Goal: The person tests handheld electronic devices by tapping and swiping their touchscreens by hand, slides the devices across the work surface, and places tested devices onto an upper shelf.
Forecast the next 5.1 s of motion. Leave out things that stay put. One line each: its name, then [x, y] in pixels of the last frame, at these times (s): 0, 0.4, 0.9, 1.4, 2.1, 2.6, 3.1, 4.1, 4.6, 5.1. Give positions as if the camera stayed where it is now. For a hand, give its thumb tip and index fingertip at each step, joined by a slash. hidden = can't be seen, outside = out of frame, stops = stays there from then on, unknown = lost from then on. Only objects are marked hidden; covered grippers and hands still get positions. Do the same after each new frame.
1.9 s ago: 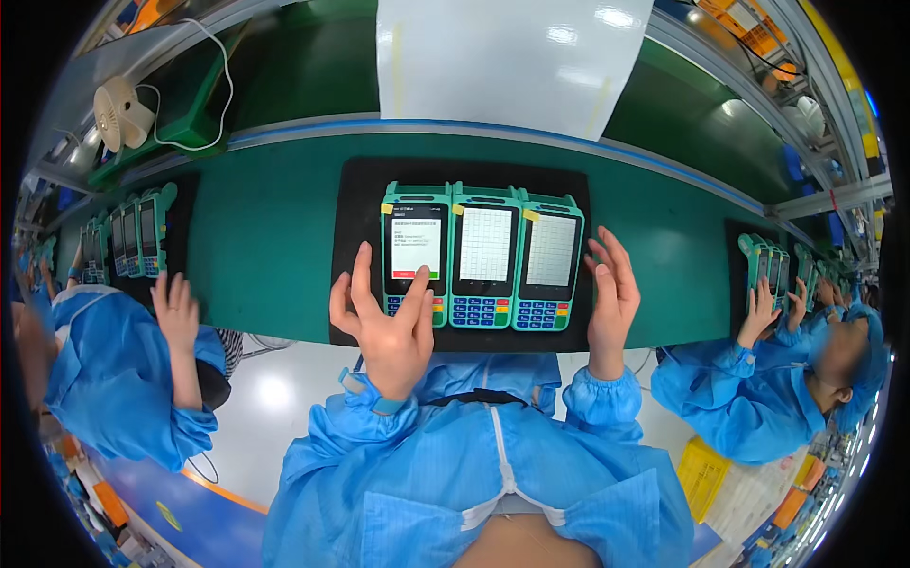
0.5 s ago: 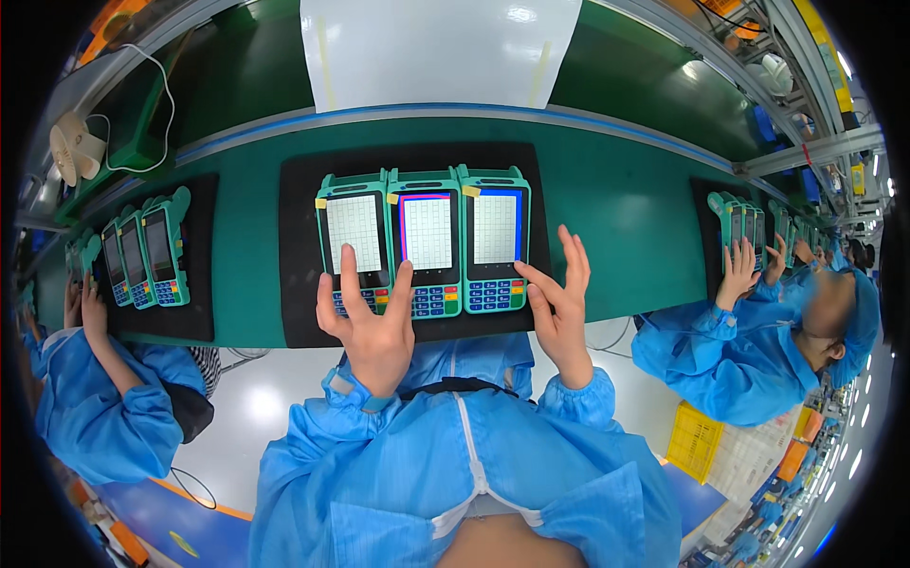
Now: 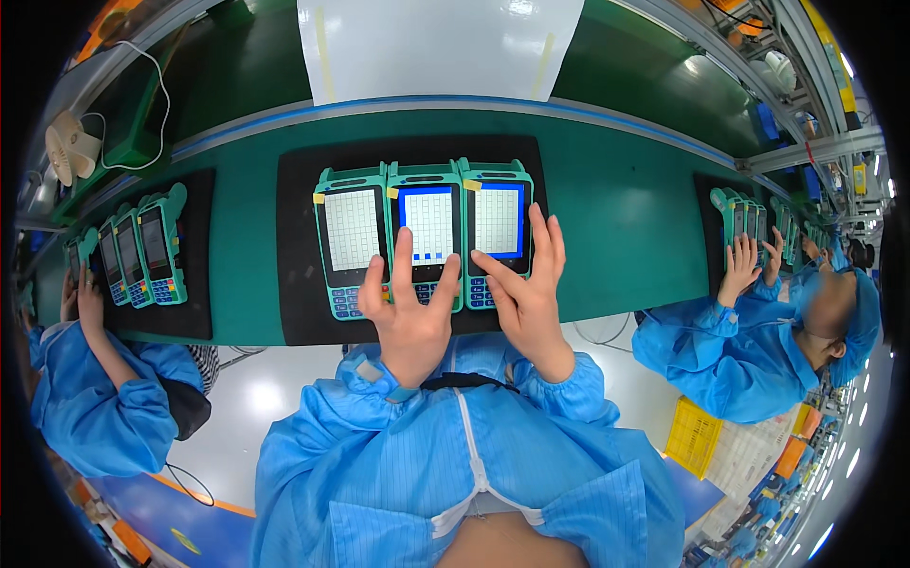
left hand: [442, 288]/[452, 267] [391, 298]/[404, 274] [437, 260]/[451, 235] [428, 293]/[441, 270] [420, 297]/[431, 275] [420, 261]/[430, 236] [407, 233]/[422, 207] [396, 280]/[413, 254] [442, 260]/[456, 235] [299, 267]/[274, 248]
right hand: [491, 279]/[476, 259] [498, 280]/[480, 262] [494, 244]/[475, 224] [503, 275]/[484, 255] [507, 282]/[487, 263] [514, 246]/[499, 225] [519, 220]/[501, 203] [528, 252]/[512, 234] [496, 251]/[478, 231] [543, 259]/[530, 238]

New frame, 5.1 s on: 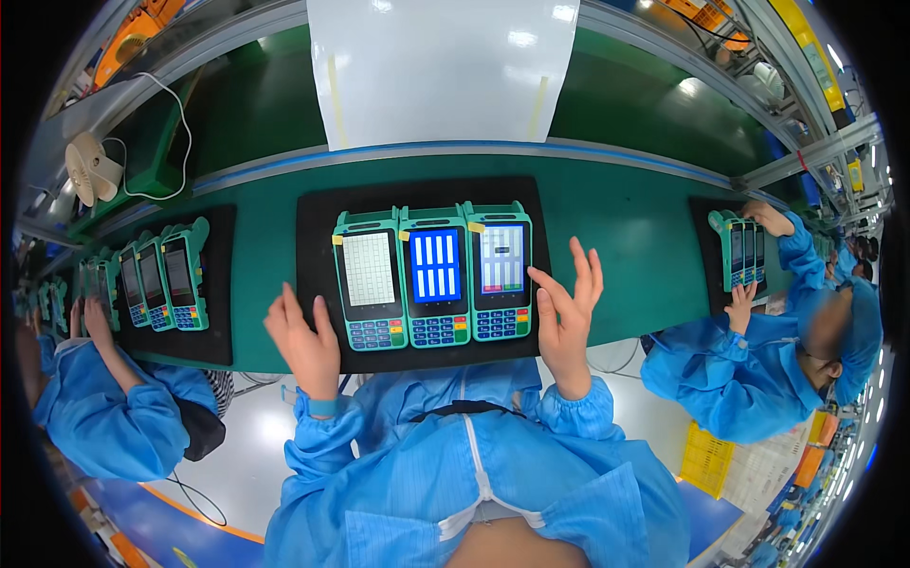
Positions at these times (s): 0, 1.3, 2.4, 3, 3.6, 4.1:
black mat: [422, 273] [624, 245] stops
green payment terminal: [134, 285] [134, 285] [233, 272] stops
green payment terminal: [155, 281] [155, 281] [283, 269] stops
green payment terminal: [183, 277] [183, 277] [341, 259] stops
black mat: [182, 288] [183, 290] [311, 275] stops
left hand: [317, 301]/[294, 283] [226, 342]/[189, 338] [392, 340]/[385, 328] [235, 286]/[238, 283] [209, 278]/[202, 270] [205, 280]/[198, 272]
right hand: [545, 292]/[532, 273] [547, 294]/[532, 276] [525, 274]/[506, 260] [528, 241]/[513, 225] [537, 238]/[523, 220] [542, 271]/[528, 253]

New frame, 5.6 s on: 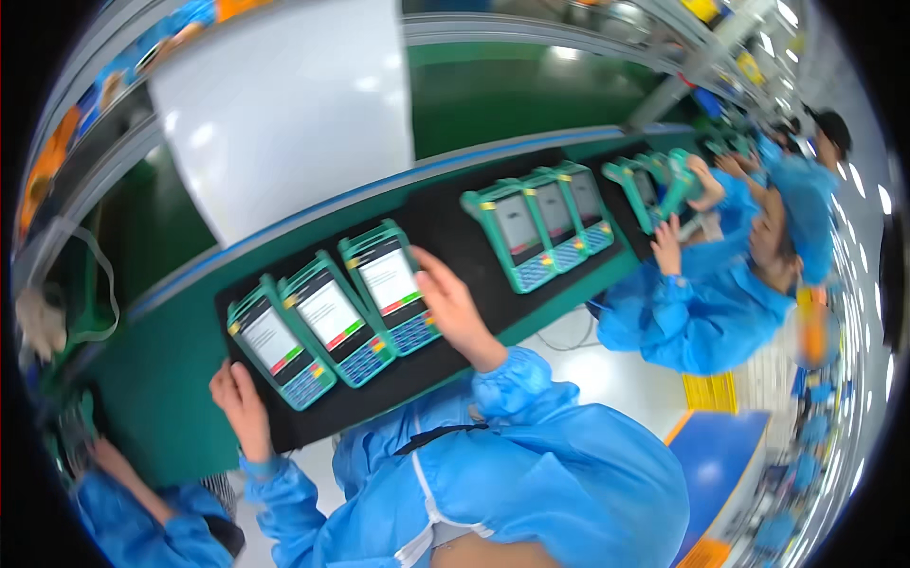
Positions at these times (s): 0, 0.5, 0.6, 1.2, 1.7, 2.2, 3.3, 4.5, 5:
green payment terminal: [394, 288] [388, 313] [398, 309] [393, 309] [395, 307] [389, 309] stops
left hand: [241, 370]/[229, 354] [245, 361]/[247, 331] [252, 361]/[248, 334] [366, 373]/[362, 355] [319, 388]/[314, 370] [351, 400]/[253, 367] [370, 371]/[365, 355] [342, 328]/[338, 304] [320, 318]/[317, 295]
right hand: [421, 277]/[412, 253] [411, 310]/[408, 278] [419, 309]/[415, 275] [419, 314]/[416, 274] [422, 313]/[419, 273] [435, 310]/[427, 276] [435, 331]/[421, 317] [401, 301]/[383, 283] [415, 280]/[397, 264]

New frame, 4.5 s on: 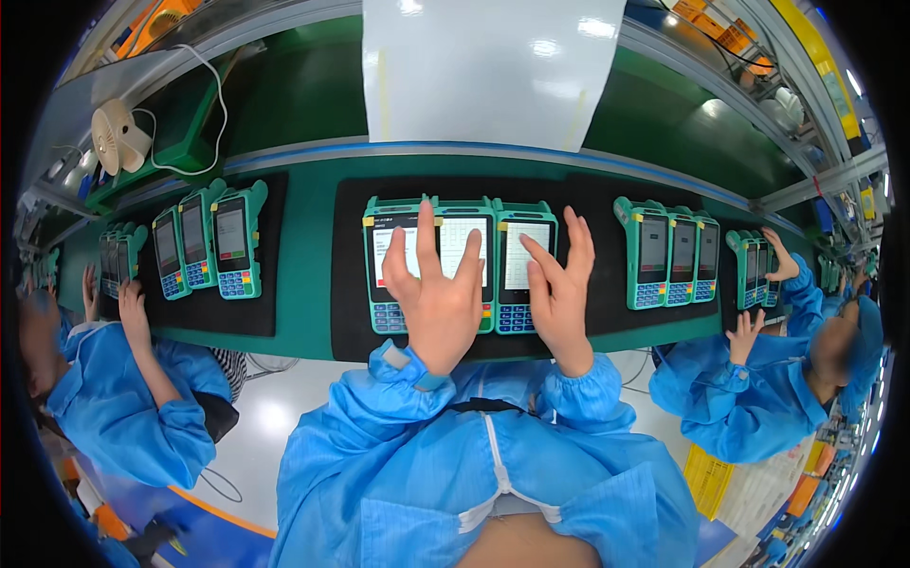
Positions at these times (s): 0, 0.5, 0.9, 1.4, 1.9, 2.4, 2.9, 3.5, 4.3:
left hand: [467, 268]/[474, 243] [447, 250]/[454, 226] [432, 278]/[439, 253] [427, 317]/[436, 296] [450, 314]/[463, 294] [474, 279]/[481, 256] [458, 315]/[471, 291] [455, 308]/[471, 283] [446, 303]/[460, 279]
right hand: [533, 265]/[523, 242] [550, 251]/[540, 229] [553, 288]/[540, 267] [551, 315]/[540, 295] [533, 312]/[522, 289] [520, 265]/[507, 243] [530, 305]/[513, 286] [529, 298]/[514, 281] [537, 295]/[523, 278]

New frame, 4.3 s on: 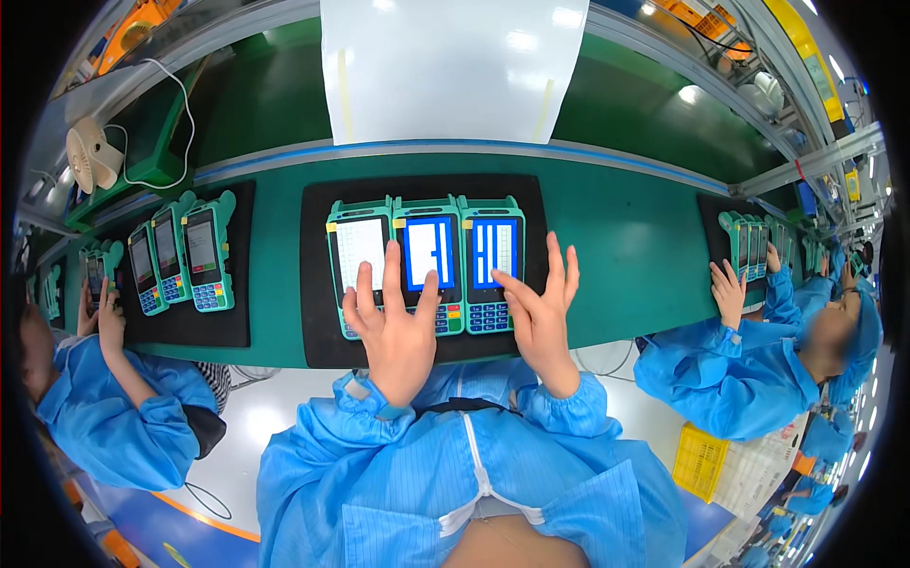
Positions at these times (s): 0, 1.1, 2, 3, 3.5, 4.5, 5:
black mat: [425, 271] [425, 271] [429, 269] [559, 253] stops
green payment terminal: [145, 270] [145, 270] [145, 270] [145, 270] [145, 270] [267, 261] [266, 259]
green payment terminal: [171, 251] [171, 251] [171, 251] [171, 251] [171, 251] [320, 243] [316, 244]
green payment terminal: [208, 254] [208, 254] [208, 254] [208, 254] [208, 254] [391, 247] [393, 249]
black mat: [192, 266] [192, 266] [192, 266] [192, 266] [189, 270] [332, 267] [335, 268]
left hand: [417, 306]/[430, 281] [427, 289]/[441, 267] [298, 297]/[289, 283] [327, 311]/[286, 286] [230, 340]/[202, 321] [413, 348]/[411, 334] [253, 263]/[250, 257]
right hand: [510, 294]/[495, 277] [508, 280]/[493, 260] [441, 293]/[425, 276] [563, 228]/[553, 210] [563, 289]/[552, 270] [537, 252]/[522, 235] [540, 239]/[529, 222]

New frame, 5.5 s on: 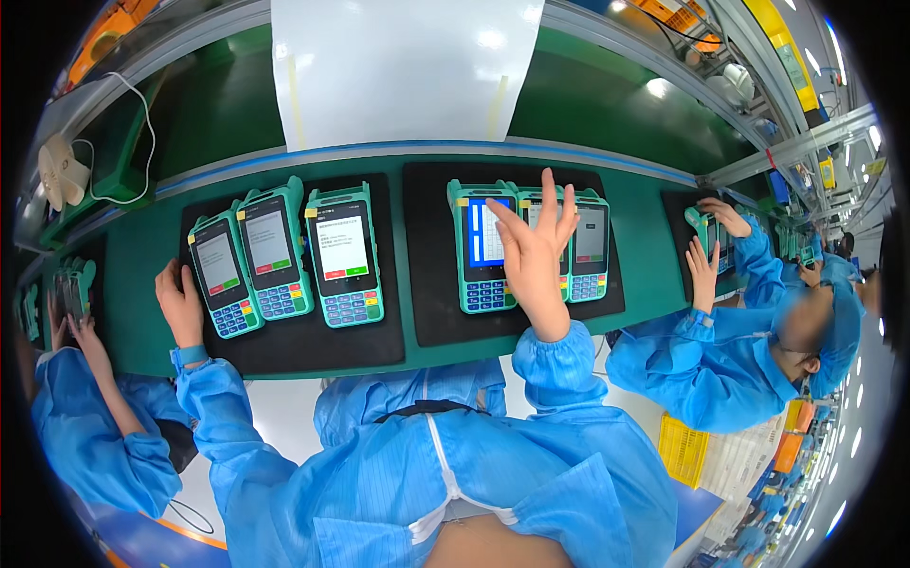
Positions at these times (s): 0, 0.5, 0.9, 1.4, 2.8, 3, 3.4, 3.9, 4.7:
green payment terminal: [223, 274] [218, 275] [218, 275] [220, 273] [357, 271] [345, 286] stops
green payment terminal: [274, 253] [274, 253] [274, 253] [274, 253] [421, 251] [412, 281] stops
green payment terminal: [344, 256] [344, 256] [344, 256] [344, 256] [485, 257] [476, 269] stops
left hand: [179, 269]/[173, 259] [180, 269]/[172, 259] [181, 270]/[173, 259] [182, 269]/[170, 257] [382, 193]/[394, 191] [371, 221]/[385, 218] [408, 315]/[418, 287] [412, 327]/[420, 307] [404, 360]/[310, 295]
right hand: [501, 230]/[488, 216] [503, 266]/[488, 252] [509, 257]/[496, 241] [504, 254]/[490, 238] [520, 258]/[511, 232] [505, 275]/[502, 243] stops

